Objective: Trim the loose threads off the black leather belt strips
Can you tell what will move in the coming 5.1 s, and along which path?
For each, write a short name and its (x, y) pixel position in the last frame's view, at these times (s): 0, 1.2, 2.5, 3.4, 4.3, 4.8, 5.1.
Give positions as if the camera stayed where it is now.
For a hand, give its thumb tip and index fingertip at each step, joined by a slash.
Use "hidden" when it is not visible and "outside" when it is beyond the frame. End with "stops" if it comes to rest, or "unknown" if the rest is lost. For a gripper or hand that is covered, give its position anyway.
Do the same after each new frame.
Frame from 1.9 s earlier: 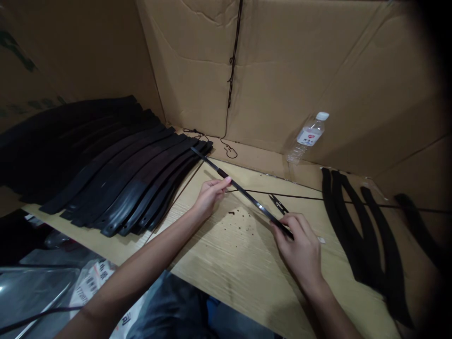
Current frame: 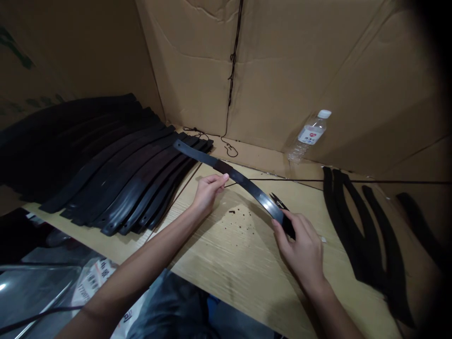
long dark thread: (311, 181) (311, 191) (309, 186) (310, 191) (309, 180) (308, 192) (308, 191)
right hand: (276, 222)/(279, 213) (275, 221)/(281, 215) (275, 225)/(281, 219) (273, 223)/(282, 218) (274, 222)/(278, 214) (275, 223)/(282, 222) (282, 223)/(281, 218)

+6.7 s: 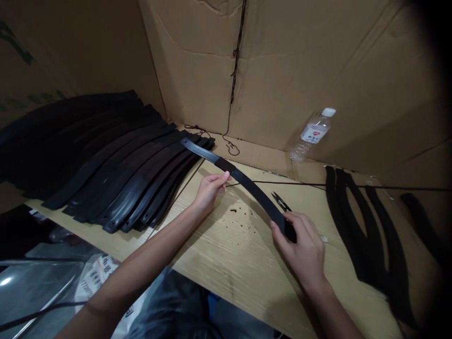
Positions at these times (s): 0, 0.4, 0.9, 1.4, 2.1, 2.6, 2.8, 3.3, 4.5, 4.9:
curved black strip: (242, 178) (247, 190) (243, 184) (240, 185) (243, 178) (243, 187) (241, 186) (239, 184) (243, 185) (247, 191)
long dark thread: (311, 184) (310, 195) (311, 189) (310, 191) (310, 183) (309, 193) (310, 190) (309, 189) (309, 189) (310, 196)
right hand: (275, 224)/(281, 218) (281, 222)/(282, 220) (277, 222)/(285, 219) (279, 221)/(283, 219) (276, 222)/(282, 216) (282, 224)/(278, 215) (275, 223)/(277, 212) (276, 222)/(281, 216) (277, 224)/(279, 223) (284, 224)/(280, 224)

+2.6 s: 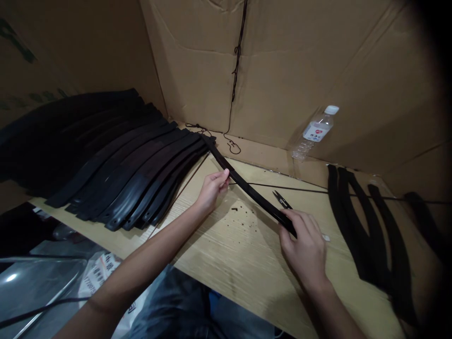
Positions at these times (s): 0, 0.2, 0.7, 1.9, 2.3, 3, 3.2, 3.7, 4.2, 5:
curved black strip: (244, 186) (242, 184) (240, 183) (244, 184) (248, 190) (244, 185) (238, 183) (240, 174) (245, 184) (246, 189)
long dark thread: (311, 191) (312, 188) (311, 188) (310, 187) (311, 195) (309, 188) (309, 190) (310, 176) (309, 192) (312, 196)
right hand: (283, 223)/(279, 214) (277, 221)/(278, 211) (277, 221)/(282, 214) (278, 222)/(280, 222) (285, 223)/(281, 223) (275, 222)/(281, 216) (277, 222)/(281, 218) (277, 221)/(280, 212) (283, 222)/(283, 222) (289, 222)/(283, 224)

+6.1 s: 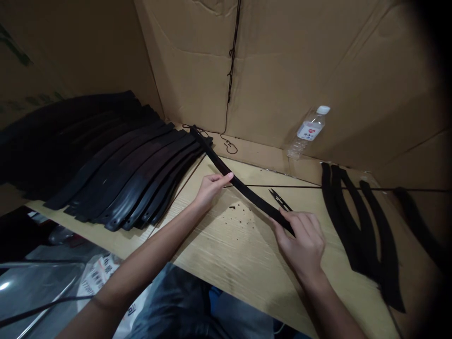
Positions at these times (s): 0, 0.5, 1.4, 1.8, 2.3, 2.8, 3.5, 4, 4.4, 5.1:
curved black strip: (238, 185) (238, 178) (237, 177) (238, 179) (240, 179) (239, 178) (236, 171) (237, 179) (239, 179) (236, 176)
long dark thread: (311, 186) (318, 183) (366, 177) (359, 183) (336, 197) (344, 177) (340, 174) (335, 183) (335, 182) (329, 195)
left hand: (236, 173)/(221, 189) (237, 177)/(232, 189) (235, 175)/(226, 188) (236, 176)/(224, 189) (237, 174)/(223, 189) (235, 175)/(226, 187) (233, 172)/(229, 184) (234, 172)/(230, 186) (237, 174)/(235, 186) (237, 177)/(224, 190)
right hand: (275, 219)/(278, 214) (279, 215)/(278, 201) (275, 210)/(277, 203) (274, 211)/(278, 207) (276, 213)/(279, 206) (274, 212)/(280, 208) (272, 213)/(277, 209) (274, 215)/(280, 220) (275, 213)/(278, 207) (273, 213)/(282, 214)

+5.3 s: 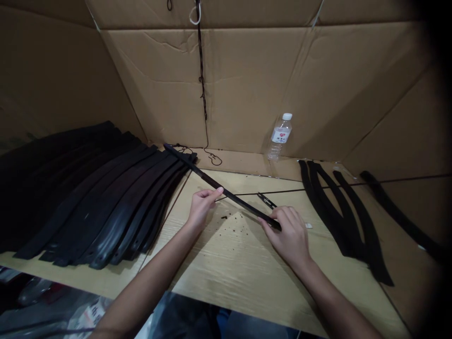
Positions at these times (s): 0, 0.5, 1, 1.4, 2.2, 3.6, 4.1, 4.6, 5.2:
long dark thread: (304, 189) (304, 178) (303, 186) (304, 190) (303, 188) (302, 187) (301, 181) (300, 187) (299, 186)
left hand: (223, 188)/(215, 202) (219, 185)/(212, 199) (217, 183)/(207, 202) (218, 184)/(208, 202) (220, 184)/(224, 197) (223, 187)/(216, 202) stops
right hand: (263, 218)/(270, 221) (258, 220)/(261, 213) (259, 221)/(262, 217) (262, 220)/(266, 217) (265, 218)/(270, 220) (265, 217)/(267, 214) (261, 221)/(263, 217) (267, 217)/(266, 210) (265, 216)/(269, 209)

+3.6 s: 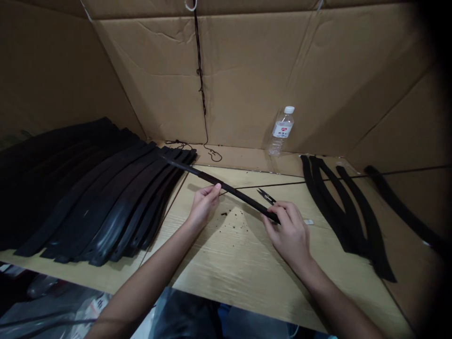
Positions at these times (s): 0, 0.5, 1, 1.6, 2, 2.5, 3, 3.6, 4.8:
long dark thread: (304, 183) (303, 176) (302, 183) (300, 182) (301, 179) (303, 181) (302, 185) (300, 181) (300, 193)
left hand: (222, 183)/(215, 199) (219, 181)/(216, 194) (221, 183)/(214, 197) (222, 184)/(217, 196) (222, 184)/(216, 197) (221, 182)/(221, 191) (222, 183)/(217, 196) (221, 183)/(219, 194) (222, 182)/(221, 198)

